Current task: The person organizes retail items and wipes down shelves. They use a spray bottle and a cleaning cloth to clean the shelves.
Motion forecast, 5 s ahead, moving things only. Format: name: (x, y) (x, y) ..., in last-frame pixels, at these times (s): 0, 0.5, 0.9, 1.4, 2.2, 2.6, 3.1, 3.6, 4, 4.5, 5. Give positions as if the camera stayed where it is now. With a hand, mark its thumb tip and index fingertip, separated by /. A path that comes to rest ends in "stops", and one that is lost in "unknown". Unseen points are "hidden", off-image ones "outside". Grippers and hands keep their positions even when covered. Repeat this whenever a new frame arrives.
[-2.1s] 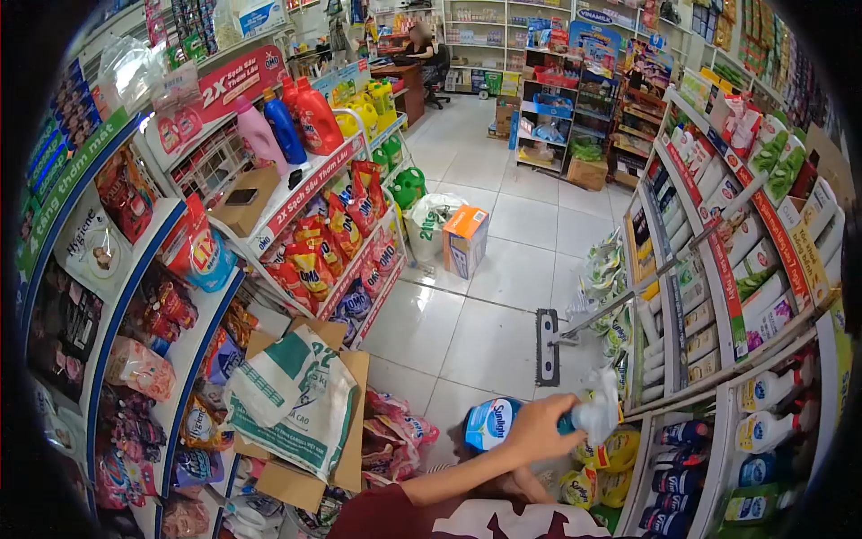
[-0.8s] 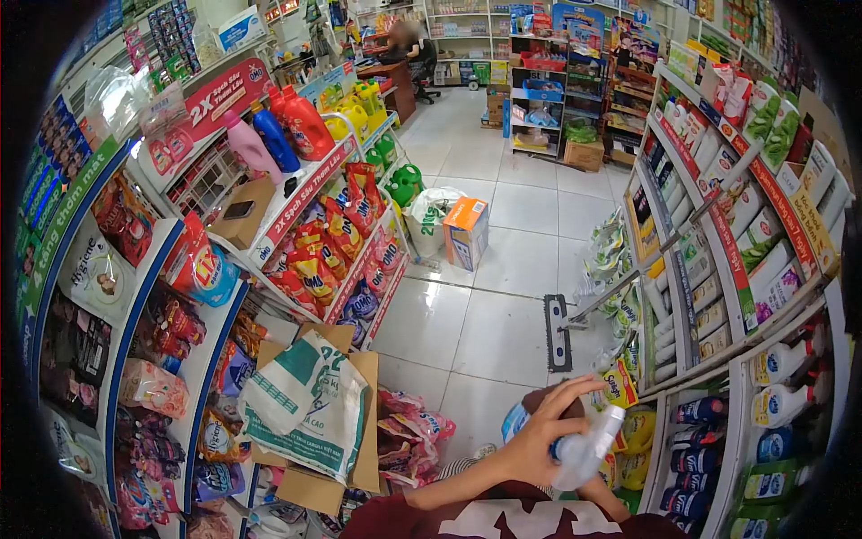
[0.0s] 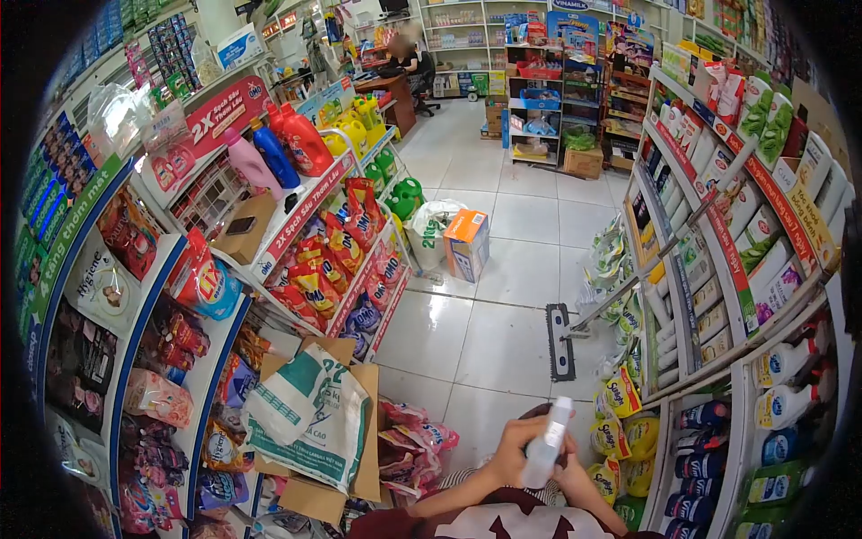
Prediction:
blue spray bottle with clear trigger: (541, 451) (533, 448) (498, 448) (529, 451) (751, 432) (800, 437) (788, 442) (779, 446) stops
brown cleaning cloth: (536, 418) (552, 460) (534, 425) (603, 458) (683, 486) (718, 509) (726, 499) (711, 504) (711, 505) (717, 504) (696, 483)
white spray bottle with red trigger: (784, 406) (784, 406) (784, 406) (784, 406) (784, 406) (784, 406) (784, 406) (784, 406) (784, 406) (792, 401) (764, 407)
left hand: (560, 464)/(560, 448) (555, 450)/(548, 433) (527, 439)/(509, 427) (561, 479)/(566, 458) (755, 451)/(757, 434) (808, 436)/(808, 427) (790, 450)/(794, 443) unknown
right hand: (562, 438)/(542, 434) (547, 420)/(544, 416) (534, 426)/(526, 418) (560, 452)/(548, 448) (697, 476)/(692, 470) (725, 507)/(724, 499) (730, 500)/(730, 492) (724, 497)/(721, 492) (724, 496)/(721, 490) (721, 493)/(726, 483) (709, 476)/(703, 476)

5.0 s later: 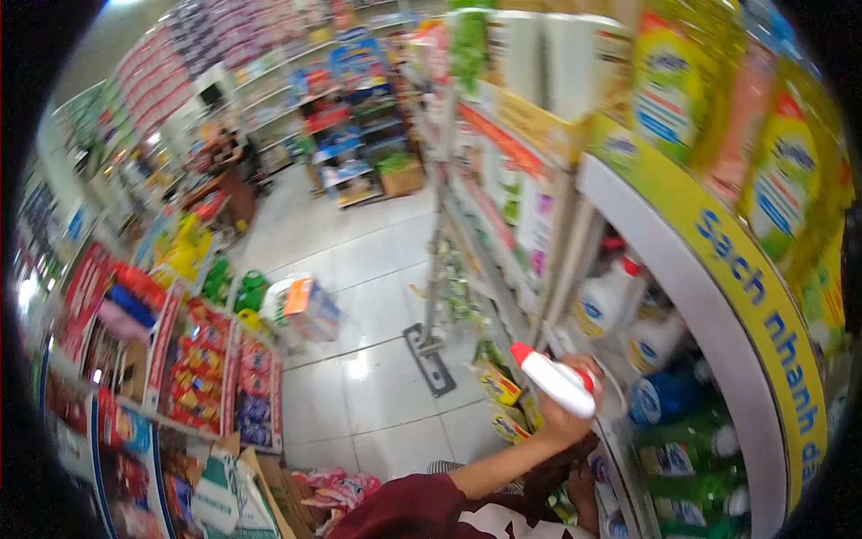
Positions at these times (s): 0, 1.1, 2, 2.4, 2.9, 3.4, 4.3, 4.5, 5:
brown cleaning cloth: (555, 472) (390, 437) (301, 451) (293, 444) (364, 449) (307, 433) (291, 404) (296, 460) (313, 439)
white spray bottle with red trigger: (566, 384) (393, 448) (358, 473) (339, 464) (371, 487) (373, 490) (382, 489) (354, 440) (370, 465)
left hand: (594, 378)/(585, 365) (376, 443)/(377, 430) (355, 472)/(360, 455) (317, 461)/(318, 445) (332, 453)/(358, 463) (375, 471)/(394, 487) (343, 459)/(357, 476) (323, 442)/(344, 447) (318, 449)/(342, 447)
right hand: (568, 461)/(567, 459) (397, 431)/(412, 411) (297, 430)/(295, 418) (297, 461)/(287, 420) (353, 466)/(372, 418) (312, 455)/(308, 410) (306, 435)/(284, 424) (308, 494)/(288, 472) (315, 459)/(324, 430)

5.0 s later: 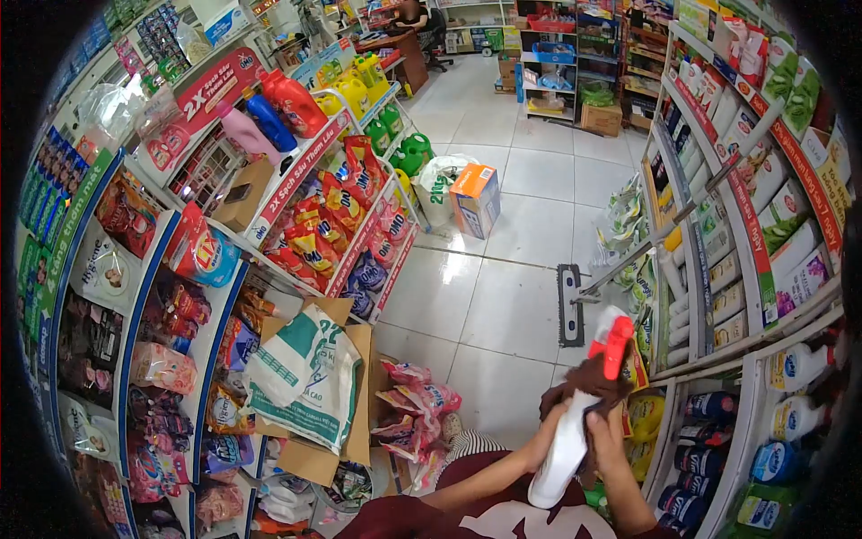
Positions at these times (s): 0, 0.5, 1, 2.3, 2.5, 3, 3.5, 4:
brown cleaning cloth: (582, 391) (551, 448) (578, 440) (609, 417) (601, 418) (569, 430) (571, 441) (554, 412)
white spray bottle with red trigger: (576, 424) (561, 401) (573, 445) (589, 428) (587, 449) (584, 421) (555, 419) (559, 465)
left hand: (561, 398)/(585, 403) (558, 422)/(574, 413) (571, 436)/(592, 443) (522, 437)/(558, 449) (543, 425)/(579, 450) (549, 404)/(569, 409) (546, 407)/(564, 407) (544, 411)/(580, 415)
right hand: (585, 421)/(594, 382) (537, 483)/(561, 438) (572, 447)/(600, 397) (597, 463)/(596, 387) (636, 457)/(620, 406) (560, 456)/(570, 404) (530, 468)/(576, 404) (521, 478)/(597, 428)

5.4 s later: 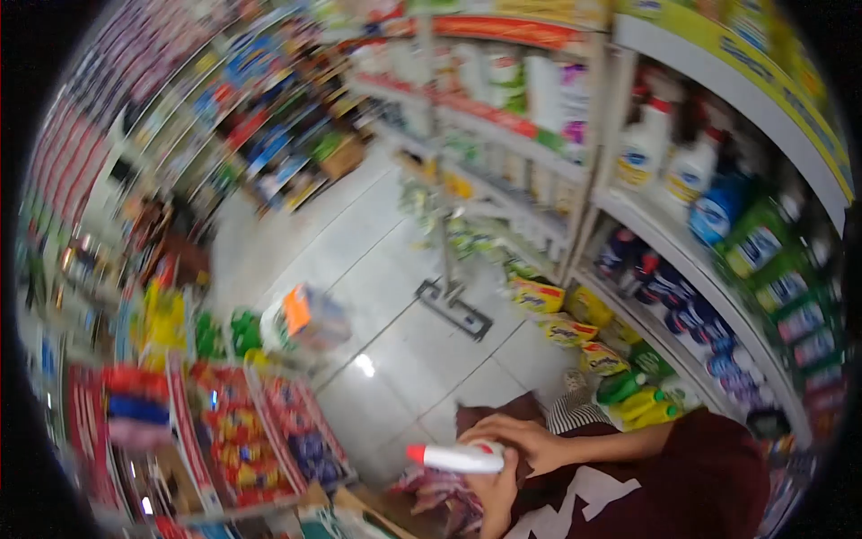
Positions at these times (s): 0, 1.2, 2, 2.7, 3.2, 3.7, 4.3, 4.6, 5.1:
brown cleaning cloth: (501, 420) (700, 185) (570, 328) (514, 441) (493, 469) (485, 480) (501, 481) (455, 434) (469, 414)
white spray bottle with red trigger: (469, 455) (686, 179) (693, 173) (688, 177) stops
white spray bottle with red trigger: (644, 146) (644, 146) (644, 146) (644, 146) (644, 146) (640, 143) (644, 183) (638, 310) (558, 390)
left hand: (516, 449)/(488, 440) (460, 462)/(466, 460) (473, 436)/(488, 425) (528, 447)/(524, 438) (507, 467)/(507, 462) (482, 487)/(477, 476) (495, 488)/(492, 482) (461, 432)/(461, 419) (476, 417)/(454, 393)
right hand: (507, 478)/(478, 434) (703, 168)/(702, 151) (575, 368)/(564, 341) (692, 171)/(702, 171) (679, 178)/(696, 157) (643, 113)/(666, 107) (651, 180)/(662, 156) (665, 253)/(662, 226) (537, 441)/(559, 385)

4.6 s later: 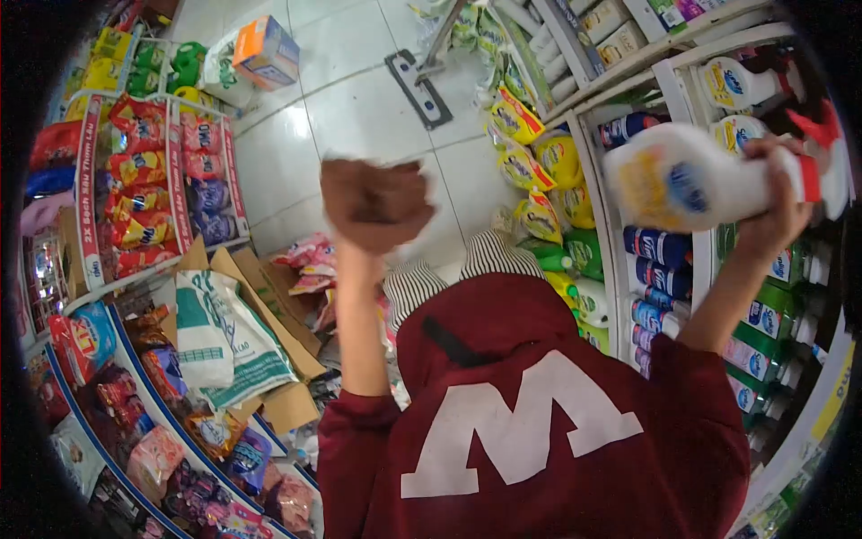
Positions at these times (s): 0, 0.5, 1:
brown cleaning cloth: (373, 198) (439, 139) (597, 143)
white spray bottle with red trigger: (700, 182) (669, 171) (641, 137)
left hand: (384, 198)/(389, 181) (451, 149)/(428, 91) (598, 186)/(604, 120)
right hand: (771, 158)/(779, 136) (682, 243)/(733, 152) (673, 222)/(695, 134)

